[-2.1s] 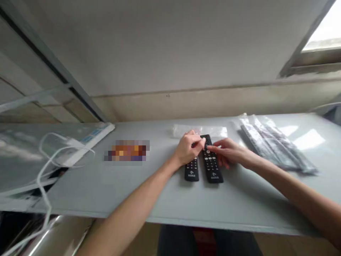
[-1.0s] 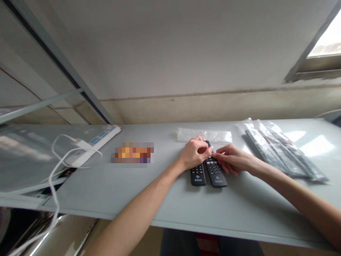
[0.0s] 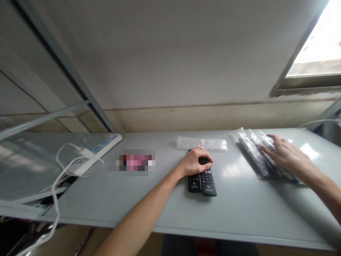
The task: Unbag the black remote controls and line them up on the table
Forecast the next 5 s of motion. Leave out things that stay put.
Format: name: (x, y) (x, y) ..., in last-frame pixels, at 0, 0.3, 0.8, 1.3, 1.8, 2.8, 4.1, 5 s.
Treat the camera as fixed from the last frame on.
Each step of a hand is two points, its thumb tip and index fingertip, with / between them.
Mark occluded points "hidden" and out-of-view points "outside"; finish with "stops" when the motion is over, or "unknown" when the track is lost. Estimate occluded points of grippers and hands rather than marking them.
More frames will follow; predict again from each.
black remote control: (285, 159) (288, 163) (293, 155) (226, 136) (218, 146) (206, 152) (208, 139) (200, 139)
clear plastic sleeve: (283, 156) (286, 159) (290, 150) (228, 126) (224, 137) (199, 147) (207, 136) (210, 134)
left hand: (213, 165)/(213, 166) (210, 165)/(214, 166) (210, 164)/(212, 166) (209, 162)/(212, 168) (208, 160)/(205, 167) (195, 142)/(196, 150) (190, 135)/(189, 135) (187, 134)/(185, 138)
right hand: (260, 144)/(266, 136) (269, 146)/(273, 140) (282, 138)/(288, 135) (226, 127)/(236, 116) (219, 143)/(233, 135) (205, 154)/(209, 160) (232, 130)/(233, 135) (227, 120)/(228, 126)

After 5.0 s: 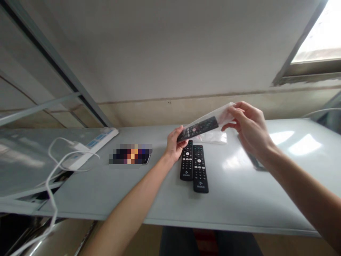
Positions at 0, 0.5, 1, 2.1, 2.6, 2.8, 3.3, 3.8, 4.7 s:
black remote control: (198, 129) (184, 123) (179, 123) (178, 123) (177, 122) (177, 122) (176, 122) (177, 122) (212, 136)
clear plastic sleeve: (209, 122) (231, 102) (215, 130) (209, 133) (208, 133) (207, 133) (204, 134) (203, 135) (201, 134)
left hand: (184, 125)/(183, 130) (178, 123)/(179, 128) (178, 125)/(181, 128) (176, 126)/(181, 126) (177, 125)/(178, 127) (177, 125)/(177, 127) (176, 125)/(176, 128) (176, 125)/(176, 128) (207, 140)/(205, 137)
right hand: (228, 107)/(228, 114) (265, 96)/(265, 104) (233, 122)/(237, 127) (220, 134)/(226, 123) (220, 133)/(226, 125) (219, 133)/(226, 122) (220, 135)/(218, 125) (209, 143)/(202, 137) (215, 131)/(215, 142)

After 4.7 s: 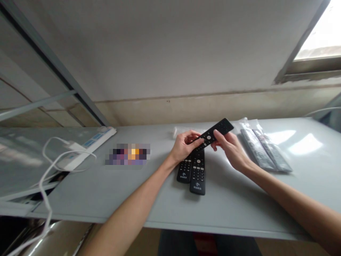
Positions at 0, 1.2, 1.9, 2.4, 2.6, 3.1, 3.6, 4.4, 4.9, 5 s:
black remote control: (185, 165) (185, 165) (185, 165) (185, 165) (181, 167) (179, 162) stops
black remote control: (198, 169) (197, 167) (196, 164) (196, 164) (195, 164) (193, 165) stops
black remote control: (211, 136) (211, 168) (209, 165) (209, 164) (207, 163) (205, 163) stops
black remote control: (272, 149) (272, 149) (272, 149) (272, 149) (272, 149) (272, 149) (272, 149) (270, 150) (287, 129) (272, 115)
clear plastic sleeve: (270, 146) (270, 146) (270, 146) (270, 146) (270, 146) (270, 146) (270, 146) (267, 146) (279, 121) (265, 106)
left hand: (206, 140)/(204, 137) (204, 151)/(205, 148) (198, 146)/(203, 149) (198, 146)/(203, 149) (197, 146)/(202, 150) (190, 143)/(195, 148) (181, 136)/(183, 142) (181, 136)/(182, 144) stops
right hand: (214, 131)/(214, 143) (204, 149)/(221, 164) (203, 152)/(219, 164) (204, 149)/(219, 157) (205, 149)/(219, 156) (202, 151)/(216, 159) (205, 145)/(217, 157) (263, 144)/(260, 137) (275, 135)/(284, 126) (265, 125)/(276, 109)

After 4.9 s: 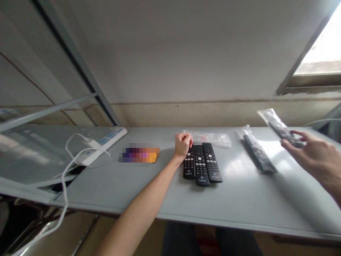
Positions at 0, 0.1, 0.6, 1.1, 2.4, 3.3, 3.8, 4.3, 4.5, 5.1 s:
black remote control: (288, 135) (274, 123) (212, 142) (215, 137) (208, 131) (191, 124) (180, 123) (184, 122) stops
clear plastic sleeve: (280, 128) (268, 114) (204, 137) (208, 134) (205, 132) (231, 100) (211, 132) (214, 130) (213, 131) (212, 134)
left hand: (191, 138)/(192, 146) (191, 138)/(192, 146) (190, 135)/(191, 142) (203, 136)/(202, 138) (193, 129)/(189, 126) (182, 124)/(181, 127) (183, 125)/(182, 127) (184, 125)/(183, 127) stops
right hand: (277, 141)/(285, 133) (268, 132)/(278, 118) (214, 149)/(211, 134) (217, 146)/(215, 130) (228, 128)/(234, 140) (261, 88)/(259, 91) (232, 127)/(235, 132) (231, 128)/(230, 131) (231, 128)/(230, 130) (228, 130)/(229, 133)

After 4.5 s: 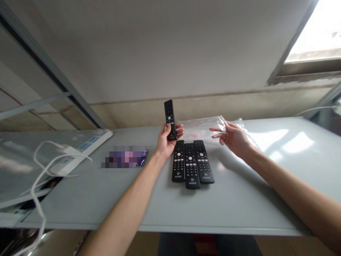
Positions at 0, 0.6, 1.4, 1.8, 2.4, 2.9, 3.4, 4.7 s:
black remote control: (170, 119) (169, 119) (172, 120) (171, 120) (167, 121) (169, 121) (172, 120) (212, 153)
clear plastic sleeve: (203, 127) (203, 131) (200, 134) (200, 135) (200, 135) (200, 135) (198, 135) (193, 134)
left hand: (172, 123)/(172, 125) (171, 122)/(172, 124) (174, 123)/(172, 123) (173, 123)/(172, 123) (170, 123)/(168, 124) (172, 123)/(169, 124) (174, 123)/(173, 123) (201, 152)/(202, 153)
right hand: (222, 123)/(222, 125) (219, 126)/(221, 129) (214, 132)/(218, 124) (219, 133)/(217, 121) (201, 146)/(193, 136) (203, 143)/(196, 137) (204, 142)/(197, 133) (207, 139)/(212, 146)

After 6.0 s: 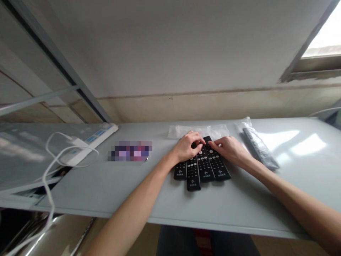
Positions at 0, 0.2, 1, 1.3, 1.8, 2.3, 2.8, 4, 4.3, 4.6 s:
black remote control: (192, 169) (192, 169) (193, 169) (193, 169) (195, 170) (194, 170) (194, 169) (194, 164) (192, 160) (193, 160)
black remote control: (216, 159) (216, 159) (215, 160) (216, 161) (217, 162) (219, 162) (221, 163) (227, 173) (227, 173) (226, 170)
left hand: (202, 146)/(206, 147) (200, 145)/(204, 148) (199, 145)/(204, 147) (199, 144)/(205, 146) (198, 144)/(210, 141) (195, 142)/(206, 142) (197, 143)/(206, 141) (190, 136)/(193, 140) (190, 135)/(193, 140) (194, 139)/(195, 143)
right hand: (209, 142)/(219, 154) (209, 143)/(220, 154) (209, 142)/(211, 143) (206, 143)/(209, 138) (204, 146)/(205, 141) (208, 145)/(206, 142) (210, 138)/(214, 145) (199, 155)/(193, 158) (199, 155)/(192, 156) (208, 141)/(209, 153)

